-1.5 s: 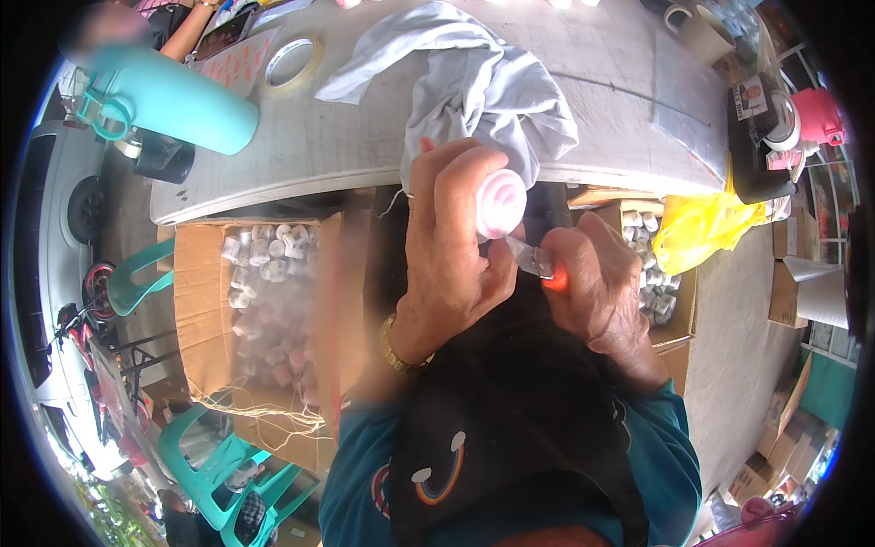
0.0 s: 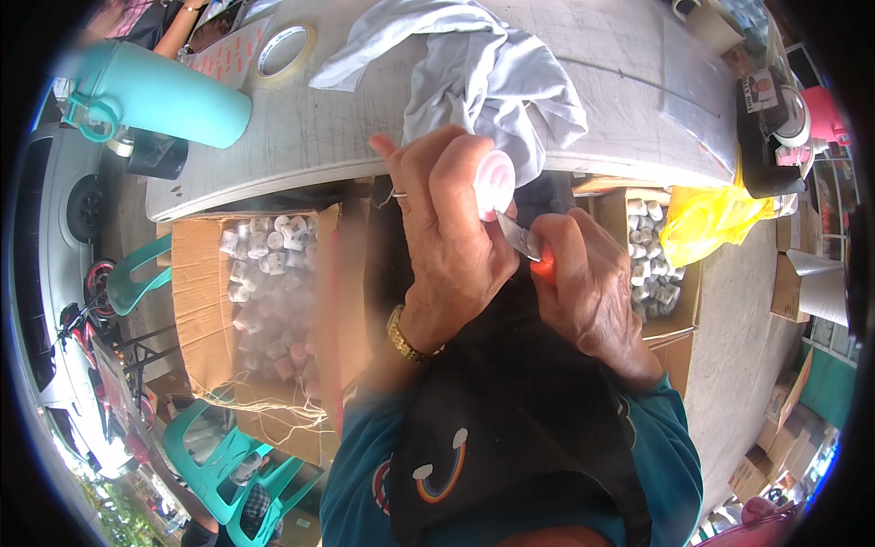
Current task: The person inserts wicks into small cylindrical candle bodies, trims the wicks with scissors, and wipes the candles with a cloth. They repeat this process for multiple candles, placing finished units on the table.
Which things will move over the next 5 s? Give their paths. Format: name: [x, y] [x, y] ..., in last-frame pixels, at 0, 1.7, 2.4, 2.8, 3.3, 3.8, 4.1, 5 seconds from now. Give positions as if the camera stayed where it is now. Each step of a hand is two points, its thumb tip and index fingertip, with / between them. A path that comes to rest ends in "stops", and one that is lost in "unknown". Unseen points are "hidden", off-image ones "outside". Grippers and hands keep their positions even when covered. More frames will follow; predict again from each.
pink and white candle: [494, 183] [482, 185] [474, 187] [471, 182] [460, 184] [454, 201] [468, 217] [495, 245]
orange utility knife: [533, 252] [616, 233] [536, 256] [575, 238] [657, 101] [587, 58] stops
white wick string: hidden hidden hidden hidden hidden [660, 75] [566, 220] [536, 203]
left hand: [483, 200]/[488, 138] [501, 210]/[480, 154] [485, 202]/[464, 143] [507, 200]/[466, 149] [502, 204]/[461, 150] [491, 207]/[450, 154] [503, 223]/[476, 171] [525, 277]/[538, 228]
right hand: [544, 254]/[542, 230] [569, 236]/[574, 213] [534, 260]/[528, 230] [537, 240]/[541, 217] [621, 9]/[637, 18] [677, 72]/[681, 48] [575, 171]/[575, 152] [550, 207]/[551, 190]

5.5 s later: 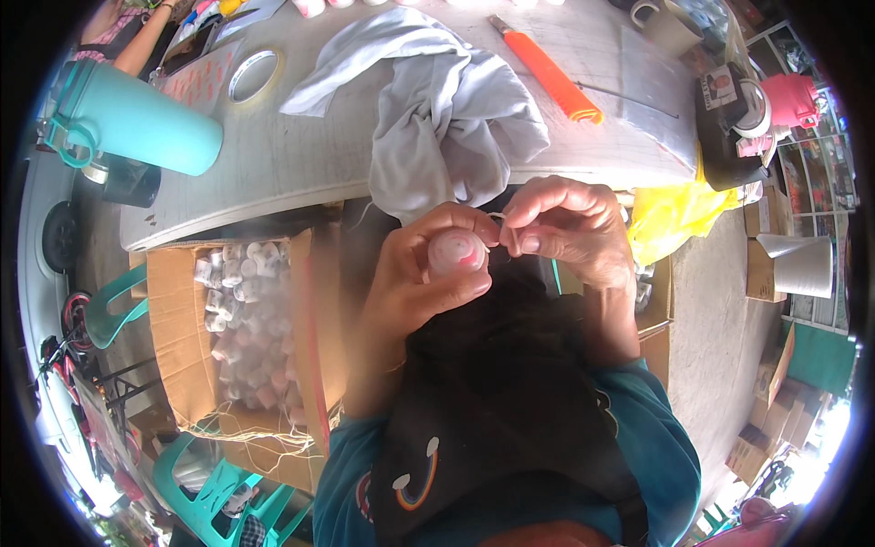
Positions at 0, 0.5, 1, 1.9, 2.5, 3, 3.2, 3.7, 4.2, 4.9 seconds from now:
pink and white candle: [457, 254] [459, 265] [439, 280] [434, 269] [426, 252] [428, 248] [427, 247] [428, 248] [431, 252] [415, 243]
white wick string: [500, 217] [478, 216] [479, 245] [483, 253] [467, 244] [463, 230] [463, 230] [463, 227] [564, 184] [635, 157]
thin metal rod: [614, 93] [614, 93] [614, 93] [614, 93] [614, 93] [614, 93] [614, 93] [614, 93] [614, 93] [581, 88]
left hand: [486, 281]/[494, 235] [487, 291]/[482, 238] [456, 316]/[479, 272] [454, 299]/[464, 262] [464, 277]/[430, 194] [466, 271]/[431, 199] [465, 273]/[431, 201] [461, 268]/[434, 210] [455, 271]/[438, 216] [423, 261]/[401, 205]
right hand: [518, 244]/[512, 216] [492, 245]/[483, 227] [498, 268]/[485, 258] [491, 251]/[494, 233] [476, 250]/[472, 232] [473, 252]/[469, 236] [472, 250]/[468, 234] [473, 248]/[472, 234] [469, 253]/[470, 238] [633, 97]/[628, 92]

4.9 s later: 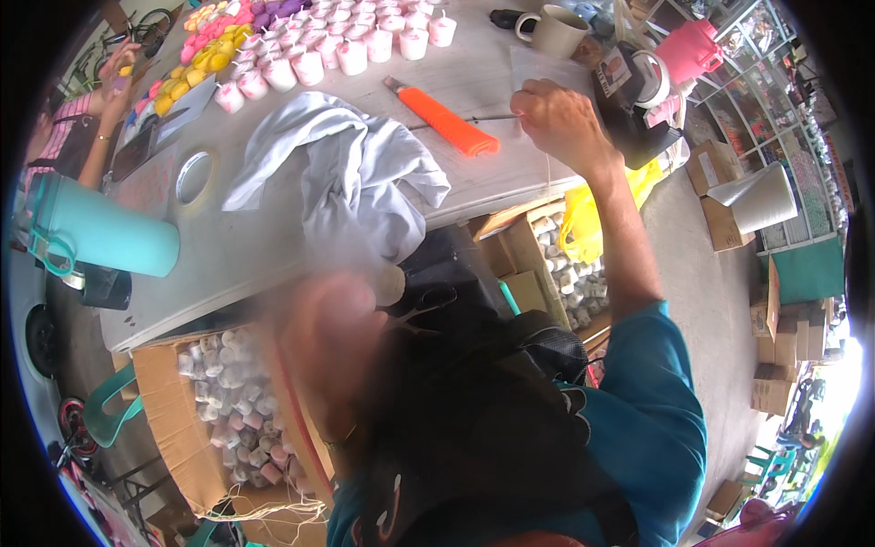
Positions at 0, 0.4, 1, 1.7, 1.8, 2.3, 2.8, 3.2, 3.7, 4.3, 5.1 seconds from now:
pink and white candle: [358, 304] [331, 292] [288, 272] [287, 273] [284, 274] [287, 272] [323, 277] [375, 285] [261, 314] [354, 274] [375, 278]
white wick string: [547, 167] [567, 149] [531, 204] [470, 292] [470, 293] [468, 306] [468, 331] [463, 331] [462, 282] [459, 198] [387, 274]
thin metal rod: [481, 119] hidden hidden [383, 275] [384, 277] [384, 283] [395, 287] [356, 262] [392, 192] [454, 92] [454, 92]
left hand: [370, 317]/[337, 273] [357, 311]/[321, 277] [245, 283]/[274, 249] [245, 284]/[272, 246] [243, 284]/[270, 246] [246, 281]/[271, 244] [315, 271]/[315, 232] [370, 285]/[362, 236] [283, 301]/[230, 272] [387, 273]/[341, 237] [391, 283]/[361, 244]
right hand: [530, 111]/[525, 108] [549, 66]/[543, 63] [517, 221]/[508, 214] [478, 280]/[468, 273] [478, 283]/[467, 276] [473, 290]/[465, 283] [463, 304]/[455, 299] [457, 303]/[449, 298] [544, 166]/[535, 155] [472, 181]/[463, 163] [400, 271]/[389, 265]

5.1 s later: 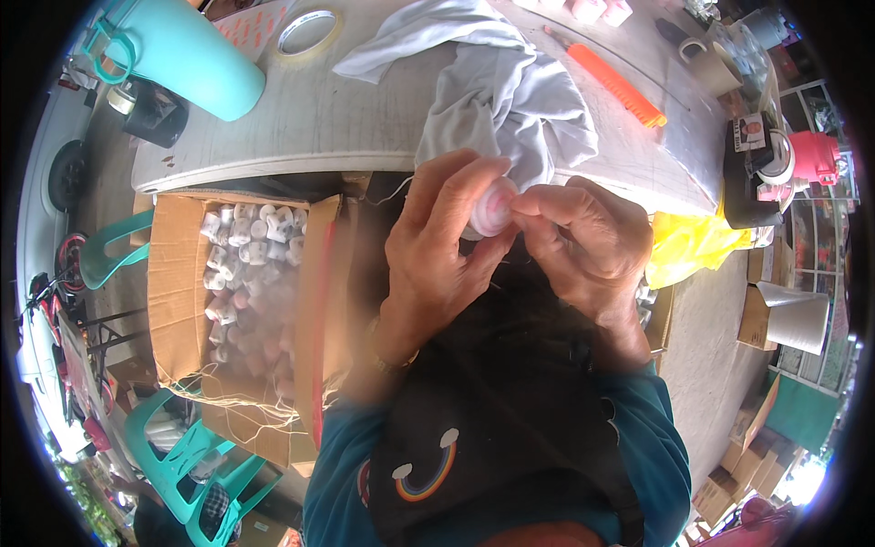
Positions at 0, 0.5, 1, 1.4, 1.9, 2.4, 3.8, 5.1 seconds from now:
pink and white candle: [492, 206] [494, 204] [488, 205] [493, 204] [497, 209] [472, 214] hidden [422, 154]
left hand: [501, 219]/[500, 165] [496, 213]/[502, 159] [490, 217]/[498, 155] [496, 219]/[502, 157] [503, 217]/[505, 160] [499, 217]/[504, 181] [491, 233]/[498, 228] [369, 145]/[403, 89]
right hand: [526, 211]/[528, 200] [518, 217]/[527, 204] [522, 222]/[516, 197] [525, 210]/[529, 200] [521, 211]/[528, 206] [522, 209]/[526, 203] [514, 228]/[518, 232] [500, 203]/[504, 183]

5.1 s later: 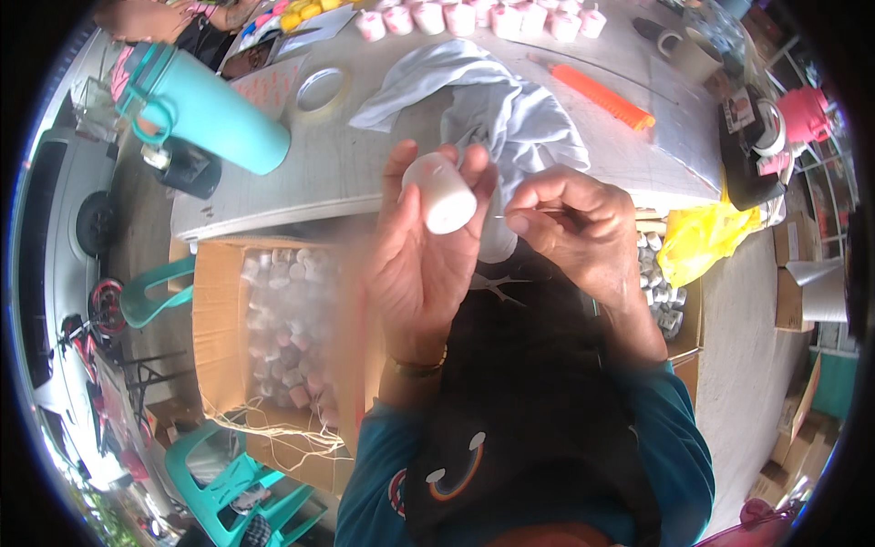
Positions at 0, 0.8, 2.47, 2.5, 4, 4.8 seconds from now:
pink and white candle: [440, 193] [476, 217] [495, 228] [494, 229] [504, 221] [510, 223]
left hand: [396, 190]/[417, 140] [514, 217]/[418, 147] [493, 217]/[504, 180] [493, 218]/[504, 180] [499, 214]/[515, 176] [506, 215]/[521, 176]
right hand: [511, 226]/[511, 208] [519, 225]/[526, 211] [520, 231]/[524, 220] [521, 231]/[523, 220] [537, 226]/[538, 212] [542, 221]/[544, 208]

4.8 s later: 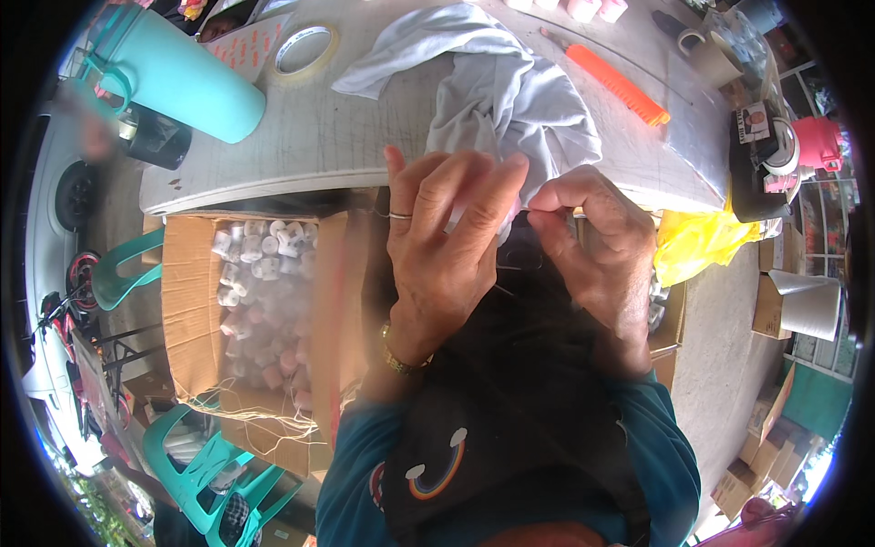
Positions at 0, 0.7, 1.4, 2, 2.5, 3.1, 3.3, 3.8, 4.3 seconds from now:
pink and white candle: [503, 212] [506, 214] [493, 219] [502, 227] [499, 226] [509, 230] [507, 233] [519, 236] [538, 232]
white wick string: [525, 211] [528, 208] [541, 212] [546, 222] [543, 217] [557, 226] [553, 230] [563, 255] [517, 219]
left hand: [499, 202]/[523, 160] [501, 205]/[530, 161] [519, 244]/[501, 185] [531, 260]/[512, 192] [529, 259]/[512, 192] [531, 264]/[522, 195] [533, 262]/[525, 194] [546, 264]/[550, 198] [563, 258]/[553, 189]
right hand: [539, 212]/[544, 199] [535, 205]/[542, 196] [551, 222]/[557, 210] [548, 219]/[558, 216] [543, 226]/[553, 219] [554, 218]/[560, 218] [545, 221]/[554, 224] [553, 214]/[550, 221] [539, 215]/[535, 204]

